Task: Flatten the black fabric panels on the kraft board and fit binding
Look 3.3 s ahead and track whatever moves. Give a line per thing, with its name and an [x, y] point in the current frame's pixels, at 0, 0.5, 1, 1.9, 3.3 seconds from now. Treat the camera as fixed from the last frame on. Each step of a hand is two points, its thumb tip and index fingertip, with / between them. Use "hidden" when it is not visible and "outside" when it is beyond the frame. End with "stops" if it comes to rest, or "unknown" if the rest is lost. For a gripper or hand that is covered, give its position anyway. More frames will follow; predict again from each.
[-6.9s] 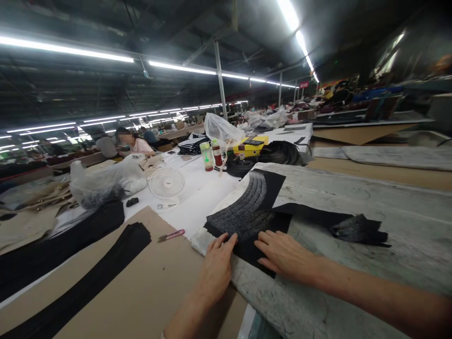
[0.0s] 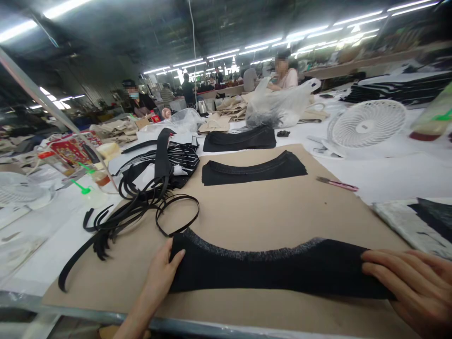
left hand: [188, 248]/[183, 243] [218, 276]/[229, 266] [218, 284]/[238, 268] [217, 284]/[240, 268] [238, 285]/[252, 271]

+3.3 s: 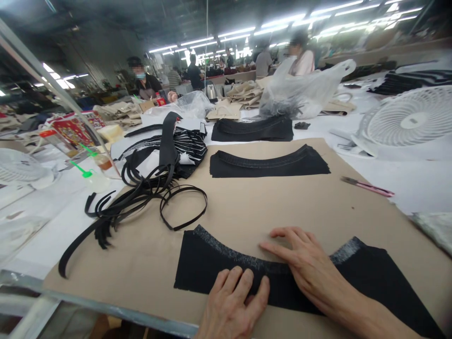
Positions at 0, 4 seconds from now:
black binding strip: [185, 201] [347, 324]
left hand: [252, 295]/[268, 280] [279, 313]/[269, 338]
right hand: [288, 258]/[257, 251] outside/[449, 316]

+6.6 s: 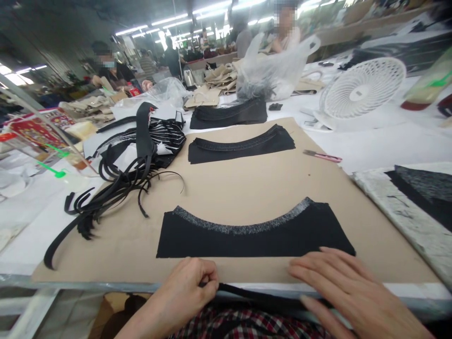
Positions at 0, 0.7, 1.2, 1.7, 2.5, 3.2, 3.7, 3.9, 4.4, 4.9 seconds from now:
black binding strip: [258, 295] [238, 300] [232, 276] [225, 282] [240, 289] [247, 287] [257, 279] [259, 271] [260, 265] [259, 272]
left hand: [211, 284]/[210, 296] [210, 276]/[210, 293] [185, 263]/[184, 272] [178, 265]/[173, 274] [229, 302]/[245, 296] [217, 280]/[222, 290] [204, 271]/[208, 275] [204, 266]/[208, 269] [215, 267]/[215, 269] [227, 278]/[228, 277]

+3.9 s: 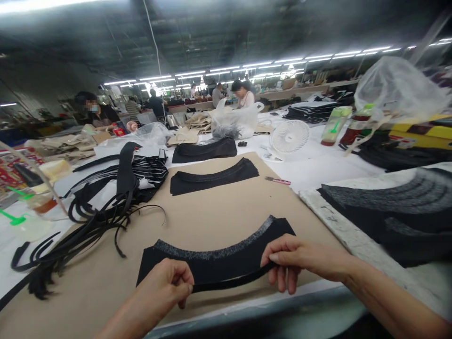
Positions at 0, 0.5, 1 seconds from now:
left hand: [185, 291]/[189, 295] [194, 288]/[195, 292] [203, 289]/[205, 291]
right hand: [269, 260]/[266, 268] [270, 261]/[269, 261] [260, 283]/[256, 281]

